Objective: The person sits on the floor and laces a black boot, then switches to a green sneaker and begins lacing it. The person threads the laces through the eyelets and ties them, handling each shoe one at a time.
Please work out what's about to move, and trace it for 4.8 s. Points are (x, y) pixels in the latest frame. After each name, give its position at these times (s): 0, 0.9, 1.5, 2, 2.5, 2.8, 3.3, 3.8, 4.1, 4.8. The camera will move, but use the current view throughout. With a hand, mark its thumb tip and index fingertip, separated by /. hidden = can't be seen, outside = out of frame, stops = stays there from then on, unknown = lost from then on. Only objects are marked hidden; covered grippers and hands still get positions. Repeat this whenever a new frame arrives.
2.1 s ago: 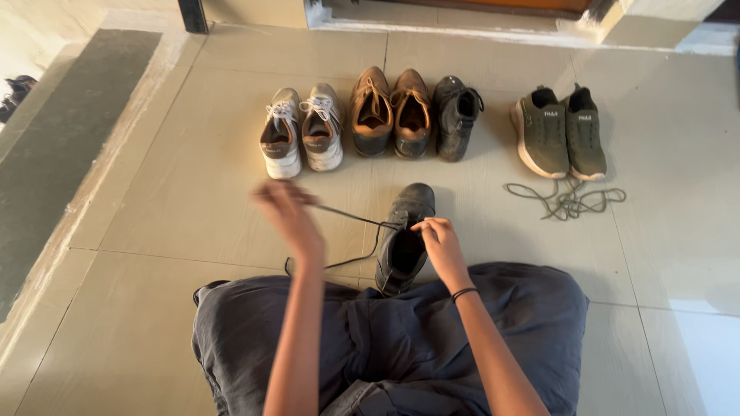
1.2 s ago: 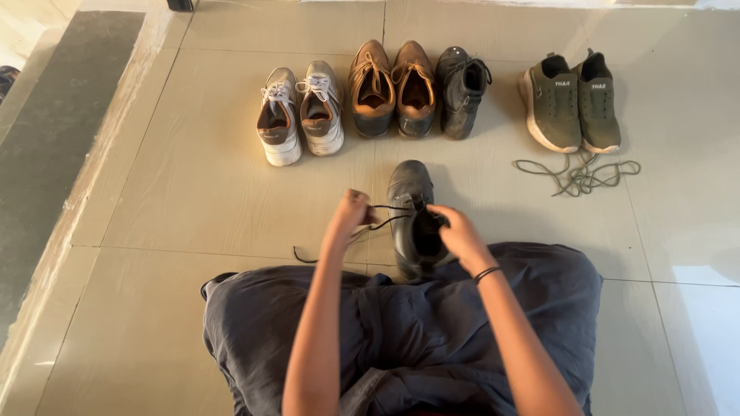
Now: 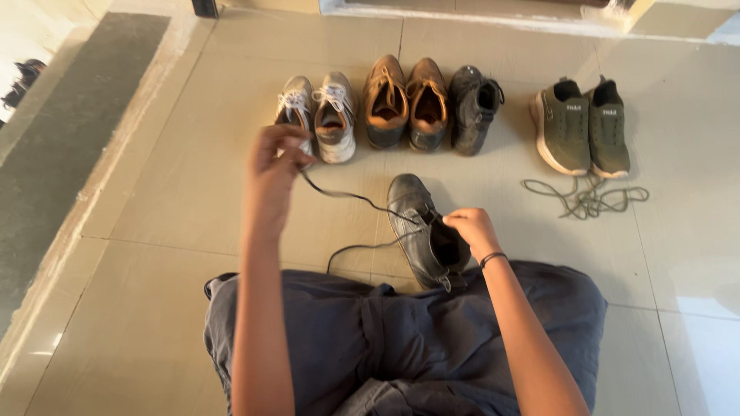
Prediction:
black shoelace: (376, 209) (385, 230) (386, 233) (441, 222) (454, 216) (435, 226) (422, 225) (417, 229) (419, 228) (423, 226)
left hand: (296, 144)/(301, 139) (440, 223)/(434, 217) (436, 219)/(436, 220) (415, 190)/(402, 193) (404, 243)/(397, 231) (402, 227)/(397, 227) (417, 235)/(415, 235) (413, 233)/(415, 235) (415, 232)/(416, 236) (417, 228)/(416, 227)
right hand: (443, 219)/(444, 221) (452, 215)/(451, 218) (460, 214)/(447, 219) (517, 201)/(517, 199) (629, 120)/(636, 111) (506, 150)/(504, 142) (433, 221)/(433, 218) (425, 234)/(427, 230) (427, 234)/(427, 230) (428, 230)/(430, 225)

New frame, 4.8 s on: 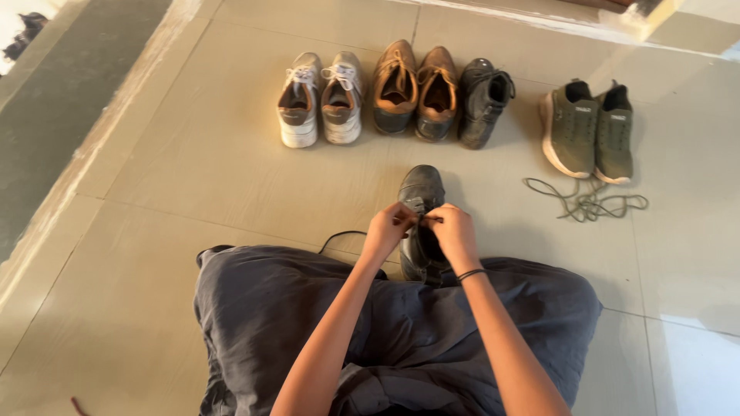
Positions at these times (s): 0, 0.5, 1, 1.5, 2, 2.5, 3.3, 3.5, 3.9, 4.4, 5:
black shoelace: (419, 216) (422, 211) (389, 217) (394, 221) (382, 211) (387, 220) (394, 207) (405, 200) (408, 217) (386, 209) (392, 218)
left hand: (413, 218)/(412, 217) (378, 195)/(379, 196) (329, 196)/(336, 196) (379, 224)/(378, 238) (266, 163)/(271, 163) (321, 202)/(331, 184) (323, 196)/(339, 185) (363, 140)/(372, 141) (444, 162)/(447, 159) (434, 216)/(437, 215) (447, 219)/(444, 216)
right hand: (424, 221)/(426, 216) (472, 162)/(464, 170) (444, 223)/(446, 209) (446, 225)/(440, 211) (448, 222)/(451, 220) (459, 222)/(452, 225) (455, 223)/(453, 223) (454, 225)/(453, 224) (459, 221)/(454, 223) stops

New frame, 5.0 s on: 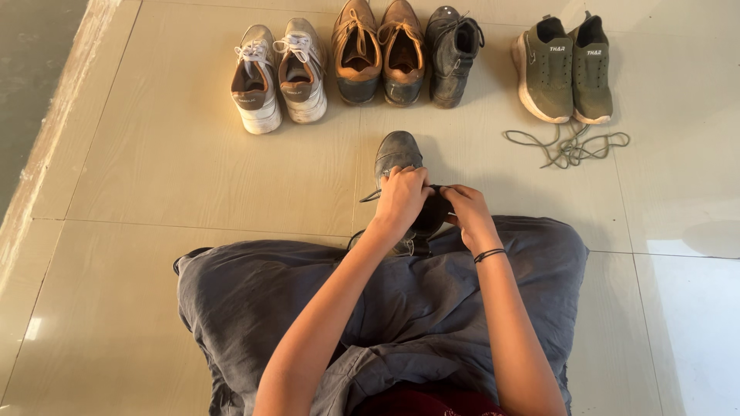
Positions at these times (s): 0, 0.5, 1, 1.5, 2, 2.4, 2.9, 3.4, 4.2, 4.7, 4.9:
black shoelace: (371, 196) (370, 205) (369, 206) (370, 208) (445, 185) (467, 166) (466, 172) (463, 189) (401, 180) stops
left hand: (427, 189)/(424, 187) (434, 184)/(432, 183) (422, 194)/(421, 192) (425, 193)/(424, 190) (430, 156)/(421, 144) (443, 190)/(462, 167) (417, 192)/(402, 183) (397, 183)/(399, 188) (393, 186)/(394, 191) stops
right hand: (445, 190)/(436, 192) (445, 192)/(436, 192) (446, 190)/(439, 192) (449, 199)/(438, 190) (489, 181)/(486, 181) (535, 149)/(534, 148) (589, 111)/(591, 111) (530, 141)/(528, 136) (405, 186)/(408, 181) (406, 180)/(415, 169) (407, 184)/(409, 176)

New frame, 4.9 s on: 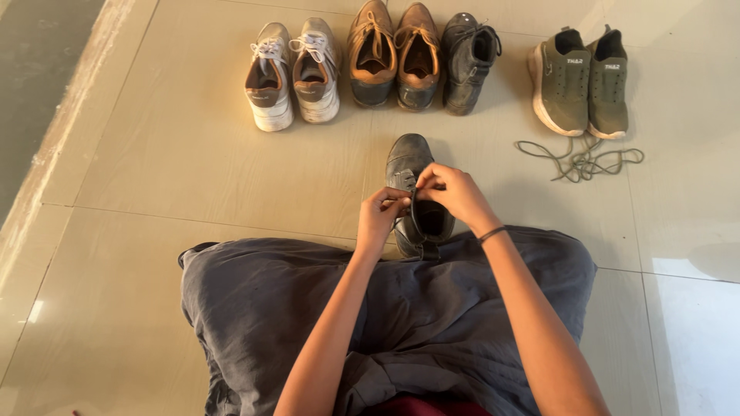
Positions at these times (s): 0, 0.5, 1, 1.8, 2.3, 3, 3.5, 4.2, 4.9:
black shoelace: (412, 187) (417, 187) (417, 188) (396, 193) (393, 212) (400, 198) (377, 191) (397, 170) (383, 180)
left hand: (407, 199)/(409, 195) (416, 197)/(413, 197) (412, 196)/(413, 198) (334, 175)/(343, 177) (378, 209)/(386, 200) (384, 200)/(388, 197) (285, 183)/(288, 182) (340, 127)/(356, 111) (439, 181)/(434, 175)
right hand: (420, 192)/(423, 185) (425, 193)/(429, 190) (425, 194)/(426, 192) (441, 201)/(440, 180) (439, 198)/(438, 184) (449, 200)/(452, 184) (449, 199)/(450, 190) (447, 198)/(449, 193) (457, 196)/(453, 198)

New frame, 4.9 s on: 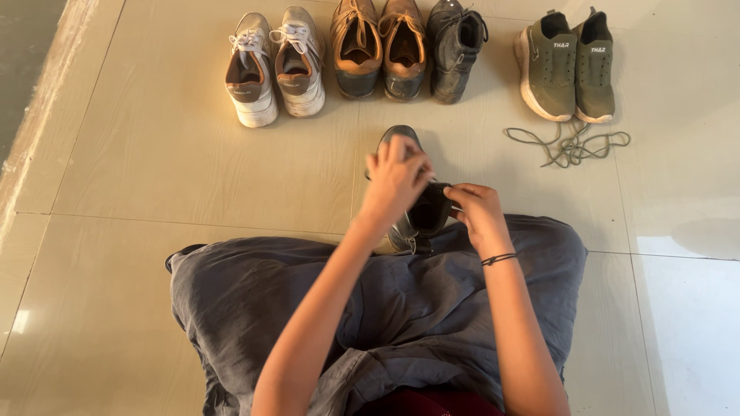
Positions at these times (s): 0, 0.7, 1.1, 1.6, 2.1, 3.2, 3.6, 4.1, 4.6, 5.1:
black shoelace: (372, 176) (372, 204) (372, 203) (372, 204) (374, 202) (419, 192) (369, 211) (371, 205) stops
left hand: (429, 174)/(424, 169) (434, 193)/(427, 190) (437, 192)/(430, 188) (440, 193)/(431, 190) (439, 188)/(432, 181) (425, 193)/(422, 189) stops
right hand: (448, 188)/(444, 191) (454, 189)/(450, 190) (455, 188)/(445, 187) (449, 189)/(443, 187) (451, 182)/(442, 185) (478, 170)/(470, 172) (438, 191)/(436, 186) (439, 194)/(441, 185) (447, 190)/(443, 184) (444, 187)/(440, 183)

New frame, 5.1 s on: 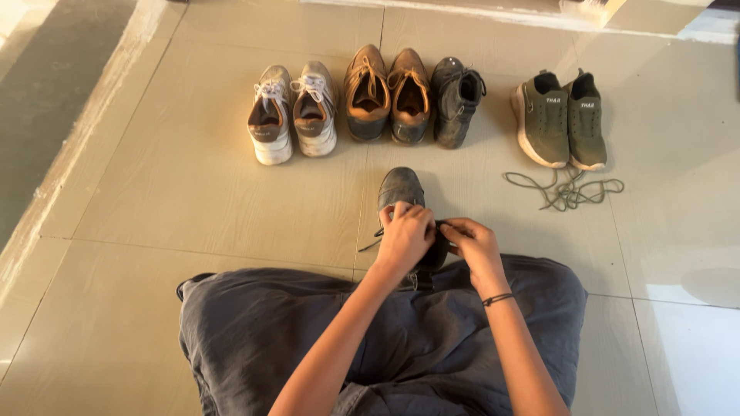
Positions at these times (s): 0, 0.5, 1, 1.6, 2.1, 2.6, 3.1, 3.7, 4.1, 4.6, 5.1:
black shoelace: (376, 238) (378, 237) (457, 227) (425, 225) (428, 197) (422, 194) (424, 195) (411, 217) (413, 223) (405, 217) (415, 214)
left hand: (431, 229)/(429, 225) (434, 229)/(431, 216) (403, 201)/(403, 189) (348, 180)/(358, 186) (434, 187)/(433, 176) (422, 178)/(415, 183) (429, 177)/(415, 183) (335, 213)/(337, 218) (403, 225)/(404, 214) (375, 211)/(382, 212) (403, 207)/(419, 205)
right hand: (445, 226)/(442, 223) (447, 227)/(441, 225) (558, 201)/(551, 207) (532, 168)/(530, 157) (435, 181)/(431, 180) (431, 183)/(427, 179) (425, 202)/(430, 193) (496, 215)/(489, 216) (439, 234)/(433, 231) (441, 242)/(436, 239) (439, 209)/(435, 215)

